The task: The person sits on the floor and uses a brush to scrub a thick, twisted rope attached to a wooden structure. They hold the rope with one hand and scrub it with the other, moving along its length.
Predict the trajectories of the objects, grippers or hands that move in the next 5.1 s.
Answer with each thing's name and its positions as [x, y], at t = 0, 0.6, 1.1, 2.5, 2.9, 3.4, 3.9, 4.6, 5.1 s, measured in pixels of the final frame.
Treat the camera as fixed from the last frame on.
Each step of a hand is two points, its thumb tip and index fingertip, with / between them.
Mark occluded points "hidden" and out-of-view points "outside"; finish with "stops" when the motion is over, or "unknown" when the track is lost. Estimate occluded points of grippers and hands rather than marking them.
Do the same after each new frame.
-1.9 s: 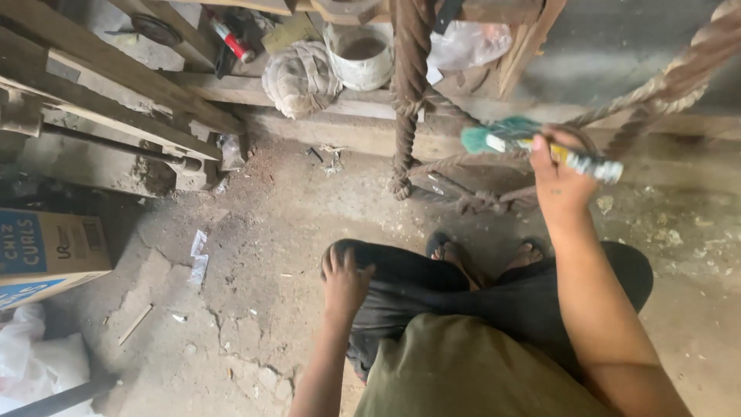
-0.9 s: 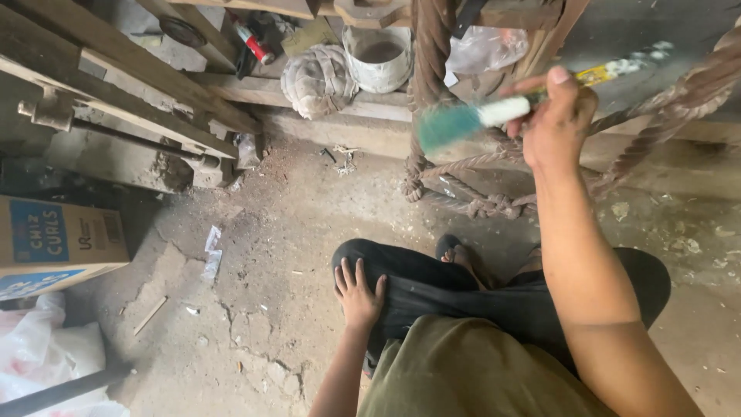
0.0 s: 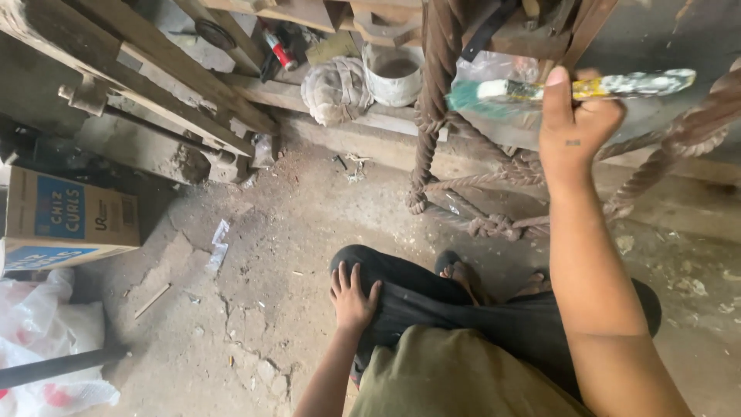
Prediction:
paintbrush with green bristles and yellow handle: [556, 90] [543, 89] [526, 93] [426, 226] [452, 168] [476, 190] [488, 205] [473, 200] [507, 227]
left hand: [379, 279]/[357, 261] [379, 279]/[358, 261] [378, 279]/[357, 262] [440, 231]/[434, 207] [452, 170]/[459, 161] [474, 189]/[487, 181] [488, 200]/[495, 203] [494, 225]/[495, 199] [515, 235]/[515, 237]
right hand: [550, 68]/[547, 95] [550, 75]/[548, 97] [519, 75]/[526, 87] [432, 259]/[425, 239] [568, 326]/[576, 313] [551, 317]/[558, 305] [550, 312]/[561, 308] stops

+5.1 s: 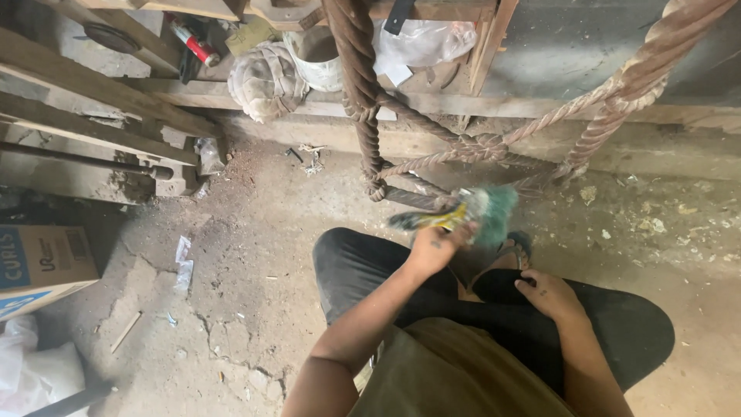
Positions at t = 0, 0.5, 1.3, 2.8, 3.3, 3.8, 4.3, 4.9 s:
paintbrush with green bristles and yellow handle: [459, 215] [451, 209] [384, 167] [359, 145] [416, 172] [237, 80] [265, 119] [396, 181]
left hand: [467, 224]/[468, 225] [455, 226]/[466, 207] [375, 165]/[380, 144] [362, 157]/[361, 128] [411, 169]/[418, 145] [276, 98]/[255, 86] [298, 122]/[293, 112] [396, 234]/[368, 195]
right hand: [516, 281]/[524, 276] [514, 279]/[522, 275] [516, 282]/[520, 275] [517, 279]/[520, 275] [514, 273]/[516, 271] [511, 270]/[517, 269] [511, 267]/[517, 263] [376, 181]/[381, 150]

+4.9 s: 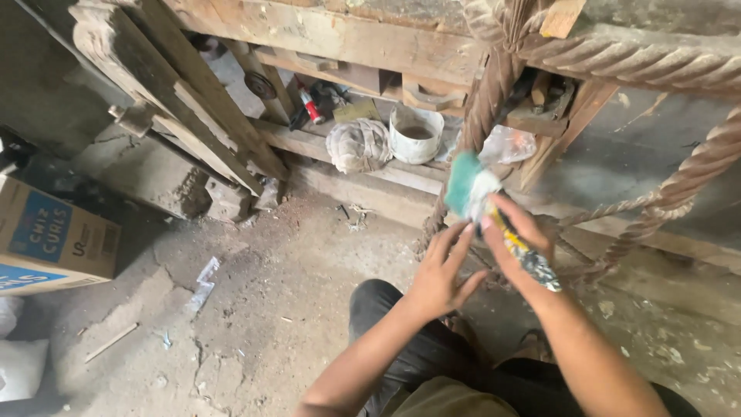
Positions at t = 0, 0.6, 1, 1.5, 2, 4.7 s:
paintbrush with green bristles and yellow handle: [498, 218] [536, 141] [492, 164] [467, 107] [493, 155] [428, 119]
left hand: [481, 266]/[473, 223] [385, 316]/[374, 293] [388, 314]/[378, 295] [380, 314]/[372, 298] [372, 313]/[365, 299] [441, 122]/[441, 123]
right hand: [480, 215]/[491, 192] [521, 156]/[518, 133] [486, 165]/[486, 156] [451, 115]/[455, 118] [478, 184]/[484, 158] [608, 355]/[611, 372]

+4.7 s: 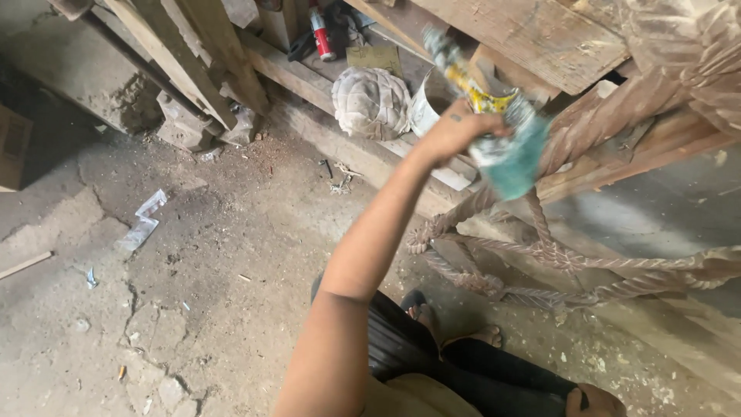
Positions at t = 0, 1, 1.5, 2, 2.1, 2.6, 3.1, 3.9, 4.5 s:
paintbrush with green bristles and yellow handle: [491, 114] [493, 128] [506, 80] [606, 18] [559, 68] [542, 66] [526, 96] [557, 81] [542, 103]
left hand: [508, 124]/[504, 122] [505, 145]/[486, 156] [525, 93]/[520, 100] [605, 24]/[585, 40] [571, 58]/[567, 57] [543, 93]/[536, 87] [534, 116]/[523, 91] [579, 92]/[563, 101] [561, 119]/[539, 115]
right hand: [575, 387]/[571, 401] [574, 381]/[577, 382] [569, 378]/[568, 386] [569, 379]/[569, 380] [567, 376]/[570, 373] [564, 374]/[563, 377] [566, 380]/[570, 376] stops

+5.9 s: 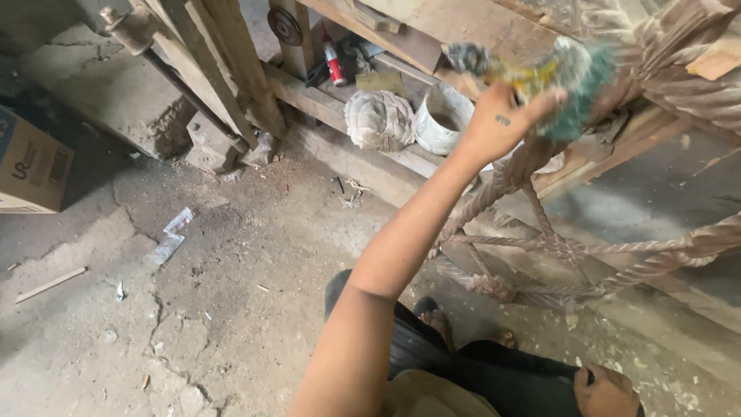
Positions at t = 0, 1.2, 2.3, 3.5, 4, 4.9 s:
paintbrush with green bristles and yellow handle: [542, 81] [480, 246] [438, 237] [500, 336] [494, 319] [443, 149]
left hand: [559, 100]/[530, 127] [482, 256]/[481, 262] [446, 228]/[430, 207] [509, 197]/[505, 167] [489, 213]/[490, 192] [464, 143]/[438, 138]
right hand: [584, 372]/[584, 370] [594, 403]/[594, 396] [601, 401]/[600, 396] [487, 344]/[497, 329] [491, 330]/[494, 322] [510, 229]/[534, 220]

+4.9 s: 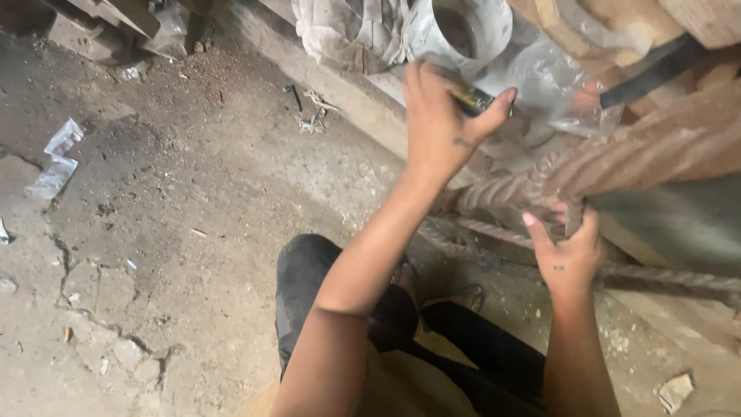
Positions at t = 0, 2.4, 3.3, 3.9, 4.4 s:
paintbrush with green bristles and yellow handle: [465, 97] [411, 204] [390, 191] [426, 253] [422, 260]
left hand: [507, 95]/[459, 73] [418, 214]/[428, 213] [404, 192]/[413, 182] [436, 247]/[449, 250] [422, 268]/[427, 254]
right hand: [529, 212]/[566, 205] [540, 212]/[579, 202] [674, 391]/[684, 402] unknown

